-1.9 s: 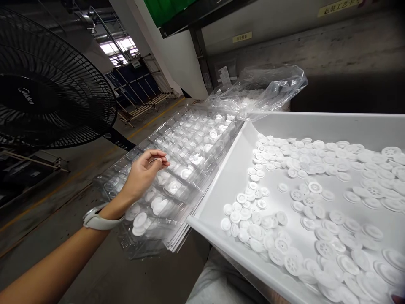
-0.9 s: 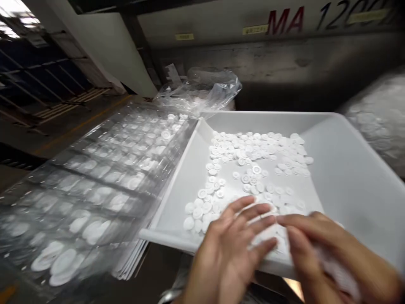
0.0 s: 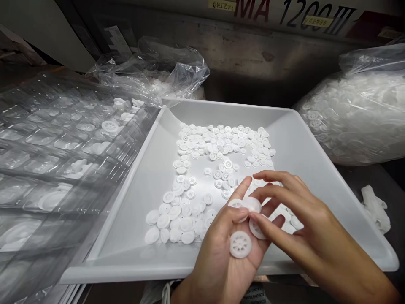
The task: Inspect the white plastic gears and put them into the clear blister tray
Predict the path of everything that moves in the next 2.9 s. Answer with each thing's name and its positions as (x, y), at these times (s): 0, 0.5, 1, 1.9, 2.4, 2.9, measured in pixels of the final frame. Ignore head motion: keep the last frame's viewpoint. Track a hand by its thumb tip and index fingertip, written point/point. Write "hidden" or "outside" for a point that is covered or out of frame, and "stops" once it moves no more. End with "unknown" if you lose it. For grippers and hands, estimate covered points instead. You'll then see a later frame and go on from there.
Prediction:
four white plastic gears: (246, 223) (246, 220) (250, 218) (250, 218) (249, 209) (246, 206)
left hand: (251, 203)/(250, 177) (238, 194)/(253, 180) (244, 203)/(257, 182) (247, 206)/(256, 182) (239, 200)/(240, 188) (233, 196)/(244, 182)
right hand: (257, 215)/(252, 208) (269, 227)/(257, 215) (283, 242)/(266, 234) unknown

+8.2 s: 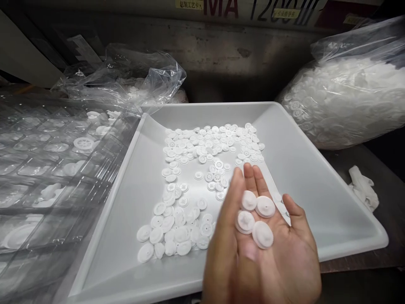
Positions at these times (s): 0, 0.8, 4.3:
four white plastic gears: (272, 213) (258, 221) hidden
left hand: (255, 224)/(249, 180) (215, 201)/(225, 175) outside

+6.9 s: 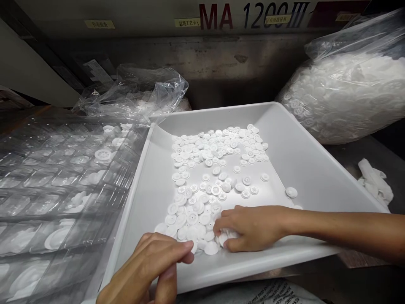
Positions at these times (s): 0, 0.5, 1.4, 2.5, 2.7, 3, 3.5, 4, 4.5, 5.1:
handful of white plastic gears: (227, 237) (249, 203) (224, 212) (234, 225) (237, 221) (237, 218) (231, 213) (233, 221) (227, 218) (228, 220)
right hand: (225, 256)/(218, 241) (223, 205)/(231, 211) (232, 217)/(229, 221) (234, 210)/(220, 201) (234, 200)/(224, 198) (230, 191)/(227, 195) (237, 203)/(229, 187) (246, 209)/(234, 192) (250, 208)/(239, 188) (251, 203)/(241, 188)

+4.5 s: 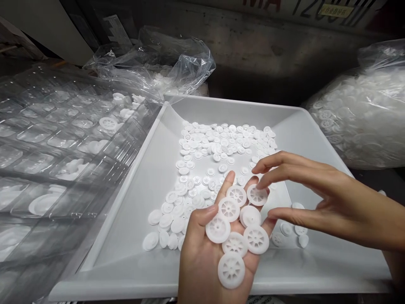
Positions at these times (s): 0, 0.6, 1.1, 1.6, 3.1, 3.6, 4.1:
handful of white plastic gears: (237, 226) (236, 227) (231, 227) (226, 226) (225, 224) (230, 227) (230, 229)
left hand: (219, 197)/(233, 171) (214, 196)/(231, 172) (214, 191)/(225, 174) (211, 191)/(217, 178) (212, 192)/(221, 175) (214, 194)/(227, 172) (215, 197)/(227, 177)
right hand: (267, 222)/(258, 196) (269, 215)/(259, 195) (247, 224)/(240, 190) (255, 253)/(246, 221) unknown

